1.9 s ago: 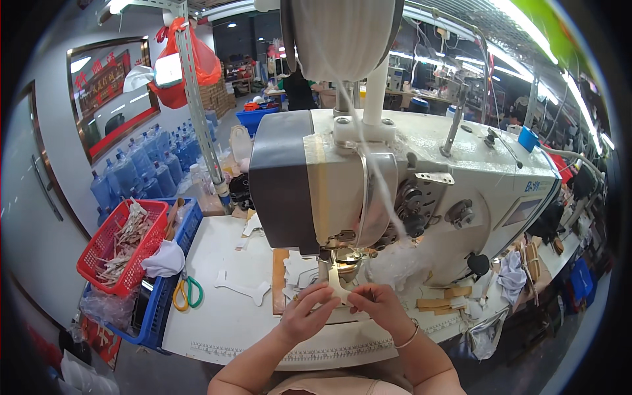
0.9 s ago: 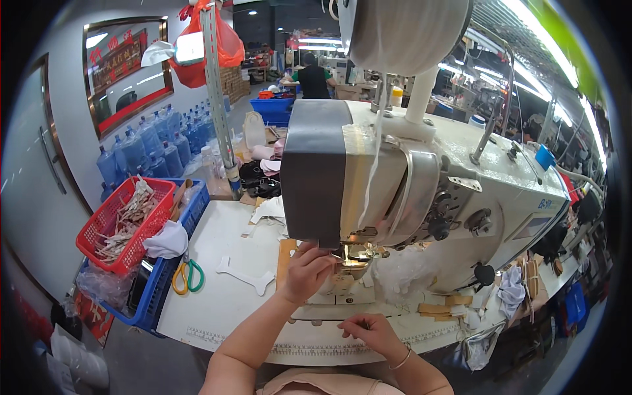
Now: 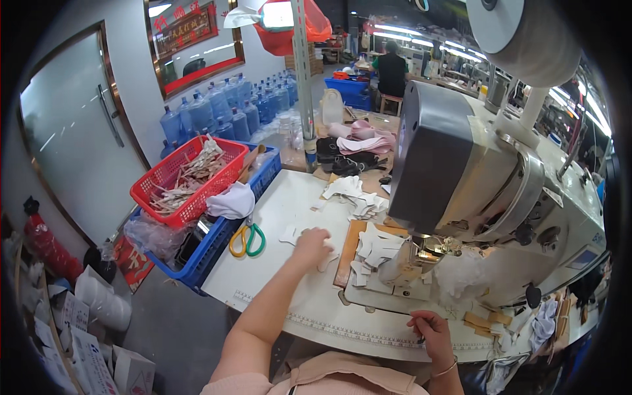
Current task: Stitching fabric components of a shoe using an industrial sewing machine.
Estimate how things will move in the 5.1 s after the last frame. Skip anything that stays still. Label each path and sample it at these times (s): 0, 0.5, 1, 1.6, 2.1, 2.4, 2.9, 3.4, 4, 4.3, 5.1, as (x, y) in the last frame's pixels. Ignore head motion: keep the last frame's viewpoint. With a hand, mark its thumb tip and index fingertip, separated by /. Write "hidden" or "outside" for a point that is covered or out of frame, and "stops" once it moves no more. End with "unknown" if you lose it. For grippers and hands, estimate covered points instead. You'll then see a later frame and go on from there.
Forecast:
white bone-shaped fabric piece: (292, 237) (284, 257) (303, 276) (320, 267) (361, 266) (396, 273) (399, 270) (418, 264) (416, 256) stops
small dark thread snips: (420, 339) (424, 339) (344, 301) (369, 325) (423, 344) (416, 346) (414, 344) (415, 343) (422, 339) (417, 318) (412, 287)
left hand: (330, 250)/(328, 239) (325, 264)/(322, 253) (298, 277)/(295, 271) (316, 268)/(316, 248) (355, 258)/(357, 248) (402, 250)/(399, 246) (408, 250)/(406, 249) (404, 275)/(414, 263) (395, 253)/(408, 252) (394, 259)/(409, 256) (400, 261)/(410, 254)
right hand: (417, 320)/(411, 315) (420, 318)/(414, 313) (335, 264)/(333, 254) (358, 327)/(354, 325) (425, 345)/(427, 332) (422, 343)/(423, 332) (418, 339)/(420, 332) (417, 340)/(419, 332) (421, 338)/(422, 329) (421, 318)/(421, 311) (418, 278)/(419, 263)

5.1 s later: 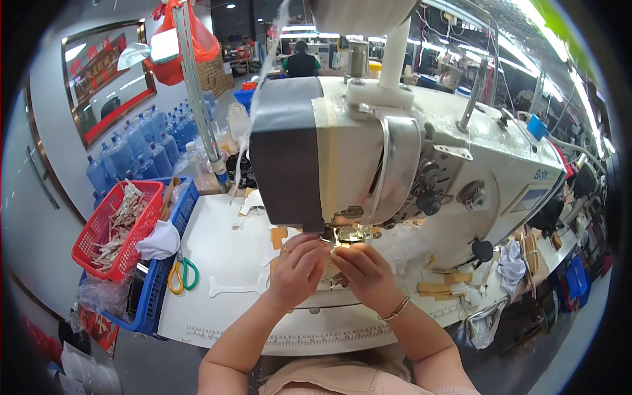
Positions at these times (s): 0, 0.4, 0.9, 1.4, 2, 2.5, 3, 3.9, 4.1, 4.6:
small dark thread snips: (341, 280) (360, 277) (359, 276) (359, 274) (361, 275) (357, 273) (357, 271) (371, 282) (378, 287) (373, 294)
right hand: (345, 270)/(338, 256) (350, 262)/(349, 254) (348, 348)/(339, 346) (348, 265)/(350, 263) (347, 263)/(348, 255) (346, 260)/(346, 252) (346, 259)/(347, 253) (357, 270)/(357, 264) (366, 277)/(366, 273) (362, 286)/(363, 282)

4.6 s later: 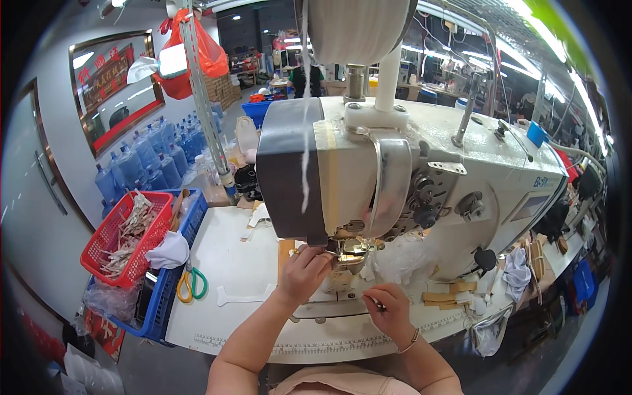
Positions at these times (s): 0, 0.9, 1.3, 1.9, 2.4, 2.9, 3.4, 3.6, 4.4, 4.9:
white bone-shaped fabric piece: (332, 255) (324, 285) (336, 290) (341, 261) (331, 259) (340, 253) (337, 253) (338, 253) (335, 254) (325, 269)
small dark thread snips: (378, 304) (384, 271) (391, 284) (358, 294) (359, 277) (364, 280) (366, 274) (364, 273) (365, 277) (387, 264)
left hand: (328, 260)/(328, 257) (327, 249)/(326, 241) (329, 253)/(329, 249) (335, 260)/(334, 262) (325, 243)/(328, 242) (327, 251)/(327, 252) (328, 254)/(330, 253) (330, 253)/(331, 255) (325, 246)/(327, 248) (323, 245)/(323, 241)
right hand: (367, 297)/(368, 293) (387, 252)/(380, 248) (372, 275)/(368, 271) (362, 283)/(354, 270) (366, 266)/(353, 255) (363, 269)/(355, 258) (377, 266)/(356, 251) (375, 267)/(353, 251) (375, 271)/(352, 253) (385, 256)/(392, 236)

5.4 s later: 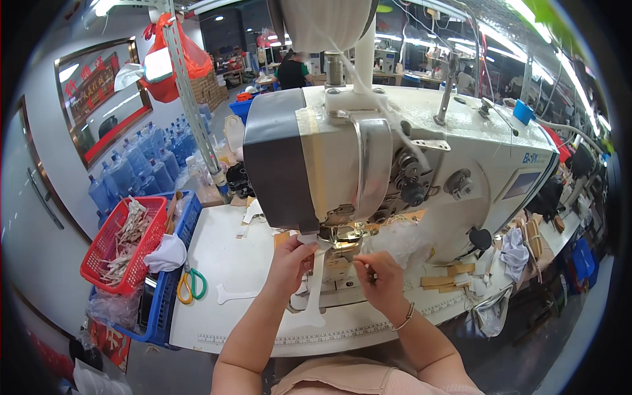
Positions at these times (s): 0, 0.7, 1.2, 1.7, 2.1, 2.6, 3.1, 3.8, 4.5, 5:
white bone-shaped fabric piece: (316, 283) (343, 260) (339, 258) (337, 266) (336, 254) (325, 243) (327, 244) (339, 257) (324, 240) (269, 259)
left hand: (315, 244)/(314, 242) (325, 256)/(324, 255) (325, 254)/(317, 246) (336, 298)/(344, 290) (331, 268)/(339, 261) (315, 241)/(319, 239) (313, 254)/(323, 248) (328, 263)/(335, 253) (314, 238)/(321, 234) (311, 242)/(317, 236)
right hand: (361, 263)/(361, 257) (354, 268)/(352, 271) (341, 267)/(341, 269) (359, 267)/(347, 249) (360, 263)/(344, 246) (358, 269)/(341, 247) (359, 268)/(342, 247) (362, 261)/(345, 245) (359, 258)/(345, 245) (360, 263)/(343, 243)

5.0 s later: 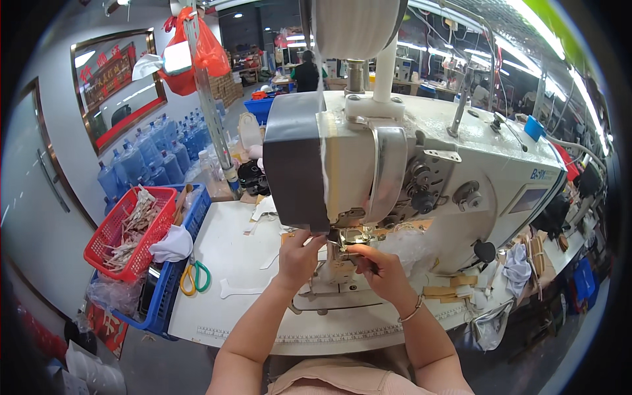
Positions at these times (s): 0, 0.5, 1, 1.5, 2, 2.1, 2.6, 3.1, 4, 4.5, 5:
white bone-shaped fabric piece: (275, 258) (274, 277) (313, 280) (350, 269) (352, 259) (348, 262) (345, 272) (346, 259) (334, 245) hidden hidden
white bone-shaped fabric piece: (244, 290) (244, 290) (244, 290) (244, 290) (244, 290) (244, 290) (244, 290) (244, 290) (244, 290) (244, 290) (267, 290)
small dark thread snips: (371, 268) (372, 270) (375, 278) (390, 272) hidden hidden hidden hidden (357, 314) (358, 323) (358, 332)
left hand: (319, 243)/(325, 238) (328, 263)/(333, 252) (322, 241)/(322, 237) (335, 267)/(332, 262) (330, 246)/(327, 239) (328, 246)/(323, 237) (341, 302)/(348, 295) (332, 265)/(340, 258) (321, 244)/(321, 240) (323, 218)/(324, 210) (266, 289)/(258, 278)
right hand: (365, 268)/(350, 246) (362, 264)/(351, 249) (363, 275)/(354, 260) (372, 275)/(364, 273) (362, 272)/(358, 273) (354, 275)/(352, 275) (361, 292)/(356, 289) (356, 261)/(352, 267) (344, 319)/(338, 314) (347, 332)/(336, 319) (357, 331)/(350, 320)

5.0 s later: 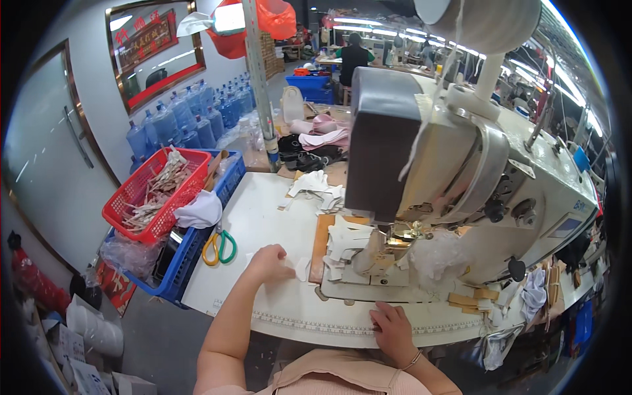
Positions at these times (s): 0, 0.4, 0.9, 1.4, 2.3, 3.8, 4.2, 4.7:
white bone-shaped fabric piece: (293, 270) (321, 298) (378, 262) (379, 258) (366, 249) stops
small dark thread snips: (377, 327) (384, 315) (401, 287) (389, 279) hidden hidden hidden hidden
left hand: (291, 268)/(284, 255) (325, 292)/(323, 289) (379, 240)/(380, 248) (379, 245)/(371, 242) (314, 362)/(325, 350) (244, 322)/(251, 322) (207, 332)/(210, 326) (258, 357)/(256, 351)
right hand: (377, 325)/(373, 314) (370, 313)/(370, 302) (389, 257)/(385, 264) (391, 257)/(387, 258) (436, 311)/(433, 307) (438, 287)/(438, 281) (444, 280)/(444, 274) (428, 270)/(431, 269)

